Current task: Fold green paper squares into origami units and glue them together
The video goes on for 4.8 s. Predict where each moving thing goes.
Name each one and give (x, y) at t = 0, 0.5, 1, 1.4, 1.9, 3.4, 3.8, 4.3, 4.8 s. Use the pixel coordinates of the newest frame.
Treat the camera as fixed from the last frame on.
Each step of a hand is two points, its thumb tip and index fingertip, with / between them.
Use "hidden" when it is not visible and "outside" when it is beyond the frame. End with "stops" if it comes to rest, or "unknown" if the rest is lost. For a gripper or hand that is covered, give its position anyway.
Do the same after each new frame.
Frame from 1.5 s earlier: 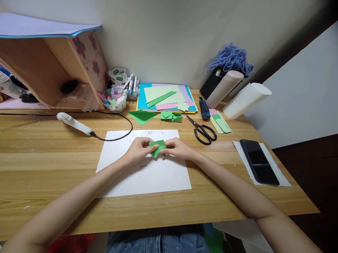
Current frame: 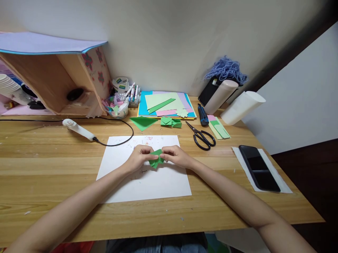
folded green origami unit: (156, 158) (158, 162) (158, 148) (163, 139) (167, 122) stops
green paper square: (144, 123) (144, 123) (144, 123) (144, 123) (144, 123) (153, 143) (157, 140) (157, 144) (157, 145)
left hand: (159, 157)/(154, 161) (159, 161)/(156, 164) (154, 152)/(157, 151) (152, 148)/(158, 139) (148, 147)/(154, 138) (154, 143)/(154, 141) (154, 142)/(158, 140) (157, 146)/(155, 144) (156, 145)/(154, 144)
right hand: (160, 156)/(165, 163) (160, 154)/(168, 163) (167, 140)/(165, 151) (167, 138)/(170, 144) (173, 121)/(175, 124) (161, 149)/(158, 149) (164, 142)/(163, 144) (164, 142)/(168, 141) (164, 142)/(167, 139)

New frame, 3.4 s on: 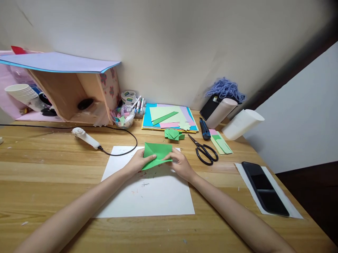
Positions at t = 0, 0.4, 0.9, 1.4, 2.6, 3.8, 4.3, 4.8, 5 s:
left hand: (158, 155)/(158, 153) (158, 154)/(162, 152) (161, 157)/(158, 155) (160, 157)/(158, 156) (159, 153)/(153, 160) (156, 157)/(157, 162) (156, 155)/(156, 163) stops
right hand: (165, 161)/(162, 161) (168, 154)/(166, 156) (168, 154)/(171, 153) (168, 154)/(170, 151) (168, 153)/(169, 154) (159, 163)/(158, 170) (166, 155)/(163, 162) (168, 152)/(168, 158) (166, 154)/(163, 158)

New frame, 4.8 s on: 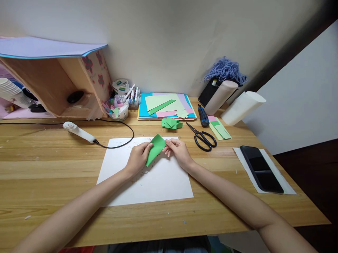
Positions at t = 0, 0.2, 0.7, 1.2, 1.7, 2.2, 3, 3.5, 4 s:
left hand: (152, 145)/(152, 153) (152, 144)/(151, 153) (158, 149)/(157, 152) (154, 144)/(151, 149) (155, 145)/(153, 150) (152, 144)/(151, 149) (155, 147)/(157, 136) (155, 148)/(156, 150) (154, 147)/(153, 142)
right hand: (165, 141)/(165, 148) (163, 143)/(160, 147) (162, 145)/(162, 148) (161, 148)/(162, 150) (162, 147)/(161, 146) (163, 147)/(164, 148) (163, 145)/(164, 147) (169, 139)/(167, 134) (168, 148)/(158, 145)

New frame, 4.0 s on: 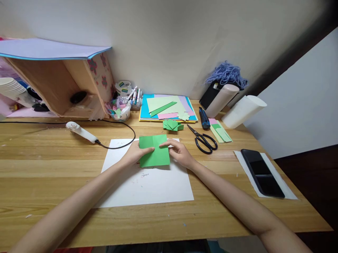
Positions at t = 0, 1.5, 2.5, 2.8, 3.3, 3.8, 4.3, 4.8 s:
left hand: (156, 148)/(154, 144) (157, 147)/(157, 150) (158, 149)/(156, 154) (158, 149)/(156, 155) (156, 150)/(153, 157) (155, 148)/(153, 154) (153, 146)/(152, 151) (152, 145)/(151, 150)
right hand: (169, 150)/(160, 147) (166, 144)/(169, 144) (164, 148)/(167, 149) (164, 148)/(167, 150) (165, 144)/(166, 148) (157, 155)/(157, 159) (161, 150)/(162, 153) (167, 144)/(167, 147)

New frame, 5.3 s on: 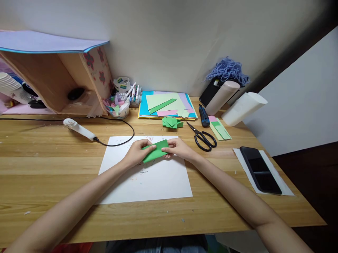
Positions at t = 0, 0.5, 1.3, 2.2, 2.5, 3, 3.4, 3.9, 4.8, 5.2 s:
green paper square: (156, 150) (156, 142) (159, 137) (159, 138) (156, 138) (154, 143) (153, 146) (159, 140) (156, 144) (156, 144)
left hand: (155, 144)/(152, 149) (161, 149)/(160, 151) (155, 143)/(154, 146) (147, 138)/(146, 140) (144, 134)/(144, 138) (153, 140)/(151, 131) (149, 140)/(146, 129) (156, 153)/(157, 152) (155, 150)/(152, 154) (155, 150)/(148, 152)
right hand: (162, 150)/(162, 150) (162, 144)/(162, 144) (165, 141)/(165, 142) (165, 141)/(164, 142) (165, 143)/(165, 146) (161, 150)/(167, 152) (163, 145)/(166, 143) (162, 147)/(161, 145) (166, 148)/(168, 149) (166, 148)/(171, 150)

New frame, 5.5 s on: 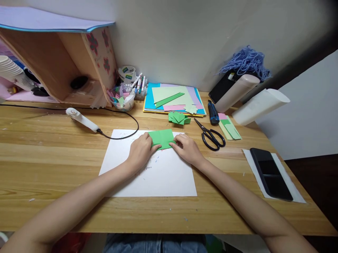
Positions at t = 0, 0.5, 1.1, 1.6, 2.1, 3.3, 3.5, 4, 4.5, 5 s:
green paper square: (162, 139) (161, 139) (161, 139) (161, 140) (160, 140) (162, 139) (162, 139) (162, 149) stops
left hand: (160, 145)/(151, 146) (160, 146)/(151, 145) (156, 148)/(149, 144) (153, 150)/(150, 144) (151, 150)/(152, 143) (160, 151)/(159, 149) (161, 149)/(159, 151) (159, 139)/(159, 140) (161, 148)/(163, 142) (161, 147)/(163, 140)
right hand: (171, 144)/(176, 147) (172, 144)/(178, 143) (170, 150)/(162, 150) (176, 147)/(176, 151) unknown

